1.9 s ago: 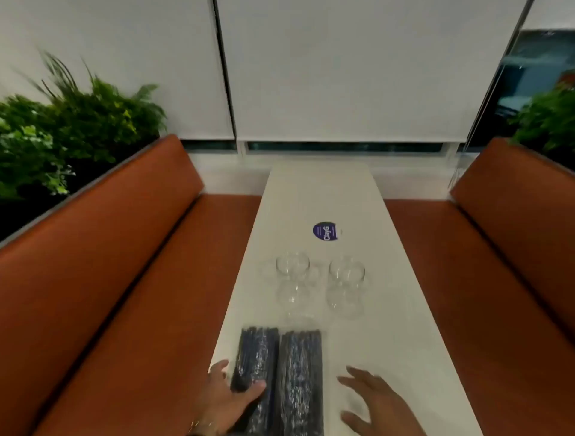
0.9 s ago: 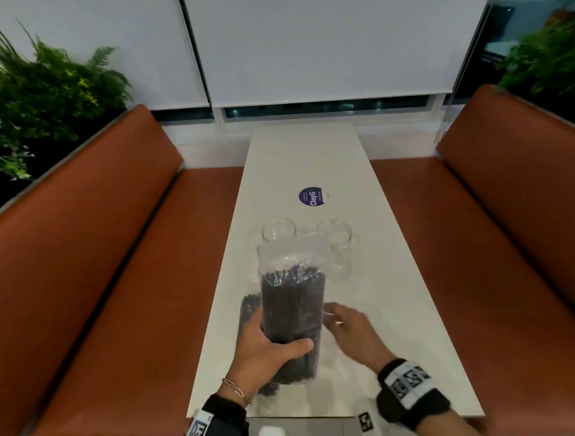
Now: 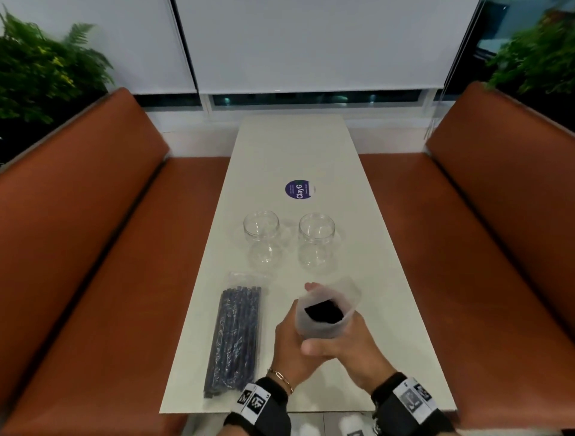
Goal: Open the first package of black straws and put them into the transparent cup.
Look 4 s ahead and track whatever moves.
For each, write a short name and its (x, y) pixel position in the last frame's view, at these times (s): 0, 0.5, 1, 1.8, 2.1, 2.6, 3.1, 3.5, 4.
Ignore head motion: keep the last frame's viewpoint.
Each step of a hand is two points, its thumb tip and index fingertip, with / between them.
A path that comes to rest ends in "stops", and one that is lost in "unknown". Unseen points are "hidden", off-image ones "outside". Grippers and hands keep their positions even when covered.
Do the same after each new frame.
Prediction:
bundle of thin black straws: (323, 324) (316, 326) (304, 329) (269, 276) (241, 248) (234, 193) (251, 203) (258, 222) (259, 224)
narrow clear plastic bag: (325, 315) (316, 338) (305, 345) (264, 284) (235, 242) (213, 171) (241, 170) (239, 124) (245, 173)
transparent cup: (263, 237) (263, 237) (263, 237) (263, 237) (262, 237) (259, 237) (256, 244) (259, 242) (266, 248)
right hand: (302, 352)/(309, 293) (297, 355)/(298, 327) (295, 374)/(294, 345) (315, 279)/(292, 211) (267, 258)/(247, 228) (248, 224)/(252, 205) (239, 235)/(254, 214) (240, 235)/(259, 214) (318, 185)/(298, 179)

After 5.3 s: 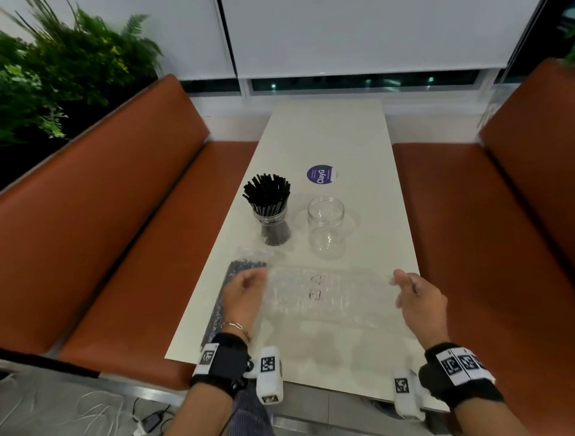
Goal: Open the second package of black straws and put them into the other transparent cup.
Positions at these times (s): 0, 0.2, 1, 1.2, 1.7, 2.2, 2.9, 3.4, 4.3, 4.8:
bundle of thick black straws: (230, 297) (239, 299) (303, 253) (319, 266) (323, 295) (330, 319) (323, 303) (335, 297) (327, 285) (331, 292)
narrow clear plastic bag: (328, 295) (320, 305) stops
wide clear zip bag: (231, 293) (240, 296) (305, 230) (318, 245) (321, 287) (330, 312) (312, 295) (331, 291) (316, 291) (313, 296)
left hand: (264, 271)/(265, 274) (255, 294)/(215, 279) (322, 286)/(291, 252) (342, 293)/(308, 256) (295, 266)/(277, 262) (367, 282)/(361, 265) (245, 256)/(243, 259) (357, 348)/(337, 276) (349, 310)/(330, 293) (348, 317)/(330, 296)
right hand: (401, 270)/(391, 284) (377, 273)/(396, 276) (328, 261)/(338, 217) (336, 235)/(338, 222) (347, 258)/(348, 251) (361, 269)/(351, 265) (364, 278)/(366, 272) (318, 320)/(326, 278) (319, 314)/(331, 268) (344, 293)/(350, 258)

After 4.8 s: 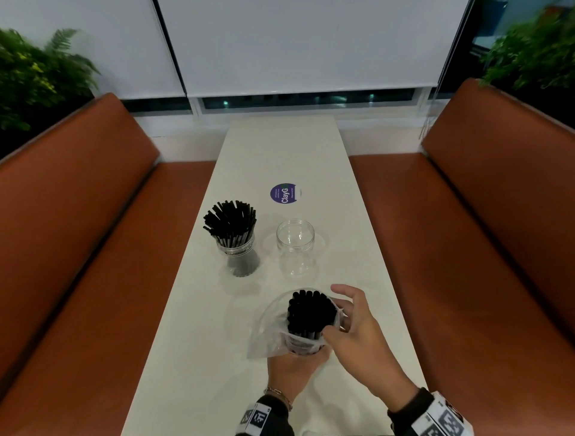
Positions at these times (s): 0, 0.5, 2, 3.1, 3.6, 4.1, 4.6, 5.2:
bundle of thick black straws: (309, 321) (313, 322) (261, 281) (265, 275) (280, 269) (310, 263) (299, 274) (293, 270)
wide clear zip bag: (292, 331) (296, 331) (253, 311) (249, 276) (274, 260) (279, 245) (304, 267) (288, 228)
transparent cup: (296, 248) (296, 248) (296, 248) hidden (302, 292) (308, 293) (306, 299) (300, 304)
left hand: (332, 350)/(310, 328) (331, 349)/(308, 324) (306, 325)/(291, 320) (242, 313)/(236, 286) (262, 289)/(260, 258) (296, 262)/(293, 246) (335, 196)/(290, 157) (278, 205)/(268, 219)
right hand: (327, 329)/(330, 290) (341, 325)/(342, 327) (301, 219)/(302, 210) (291, 303)/(290, 225) (294, 307)/(293, 271) (285, 309)/(293, 266) (284, 304)/(292, 278) (280, 309)/(298, 272)

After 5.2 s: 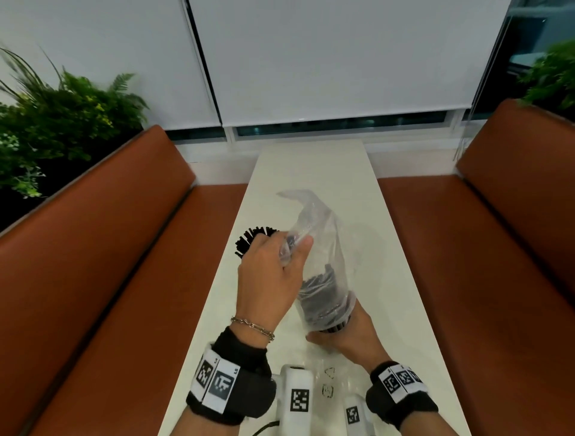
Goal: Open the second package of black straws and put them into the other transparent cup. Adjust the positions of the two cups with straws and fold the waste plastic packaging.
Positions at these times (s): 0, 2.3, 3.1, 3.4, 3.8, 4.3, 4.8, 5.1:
bundle of thick black straws: (323, 301) (323, 320) (323, 320) (323, 320) (323, 320) (307, 295) (313, 256) (313, 251)
wide clear zip bag: (319, 261) (239, 243) (321, 426) outside (340, 387) stops
transparent cup: (329, 336) (325, 338) (325, 338) (325, 338) (325, 338) (315, 319) (318, 278) (316, 270)
left hand: (309, 238)/(299, 250) (176, 281)/(194, 265) (221, 402)/(239, 407) (242, 410)/(250, 420) (270, 368)/(244, 352) (341, 332)/(323, 301) (340, 288)/(313, 256) (338, 281)/(311, 252)
right hand: (308, 341)/(327, 303) (324, 281)/(323, 265) (402, 411)/(382, 401) (407, 404)/(401, 421) (359, 357)/(395, 320) (283, 309)/(304, 265) (304, 241)/(311, 231) (302, 236)/(309, 229)

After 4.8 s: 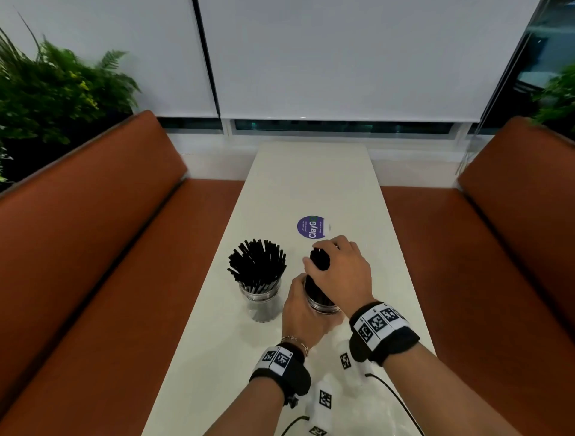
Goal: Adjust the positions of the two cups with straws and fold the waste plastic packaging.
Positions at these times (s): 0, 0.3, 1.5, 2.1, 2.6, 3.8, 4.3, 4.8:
bundle of thin black straws: (259, 272) (259, 272) (253, 271) (244, 264) (254, 281) (265, 272) stops
wide clear zip bag: (346, 409) (346, 409) (346, 409) (346, 409) (346, 409) (346, 409) (346, 409) outside
transparent cup: (262, 300) (262, 300) (257, 295) (250, 298) (258, 299) (264, 300) stops
left hand: (345, 317)/(315, 277) (341, 306)/(313, 271) (272, 314)/(241, 271) (267, 297)/(257, 274) (271, 303)/(254, 276) (280, 309)/(255, 267) (262, 322)/(224, 289) outside/(242, 425)
right hand: (307, 260)/(316, 249) (305, 254)/(313, 246) (234, 296)/(253, 232) (224, 262)/(229, 246) (234, 237)/(253, 251) (305, 226)/(304, 222) (373, 431)/(399, 397) outside/(396, 430)

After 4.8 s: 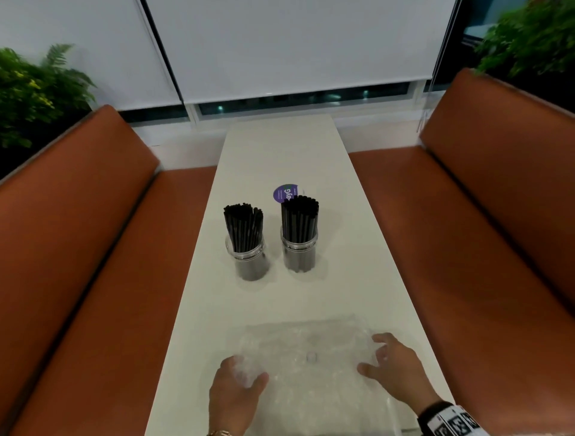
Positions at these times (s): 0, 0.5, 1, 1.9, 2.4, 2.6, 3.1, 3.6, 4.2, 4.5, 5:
narrow clear plastic bag: (314, 360) (314, 360) (314, 360) (314, 360) (325, 346) (324, 346) (339, 358) (349, 370) (344, 394) (340, 386) (372, 415)
wide clear zip bag: (313, 376) (323, 420) outside (347, 433) (336, 357) (335, 352) (368, 366) (397, 402) outside outside outside
left hand: (272, 377)/(245, 359) (246, 396)/(247, 383) outside (272, 372)/(264, 351) (279, 340)/(259, 324) (282, 340)/(256, 317) (341, 359)/(334, 350) (346, 350)/(339, 335) (318, 346)/(336, 350) (336, 378)/(331, 364) (335, 395)/(350, 374)
right hand: (355, 365)/(372, 339) (368, 362)/(375, 357) (407, 432)/(389, 365) (422, 363)/(398, 368) (375, 348)/(376, 310) (373, 347)/(389, 315) (362, 316)/(360, 295) (356, 358)/(354, 341) (386, 370)/(362, 372) (384, 343)/(364, 323) (395, 400)/(393, 404)

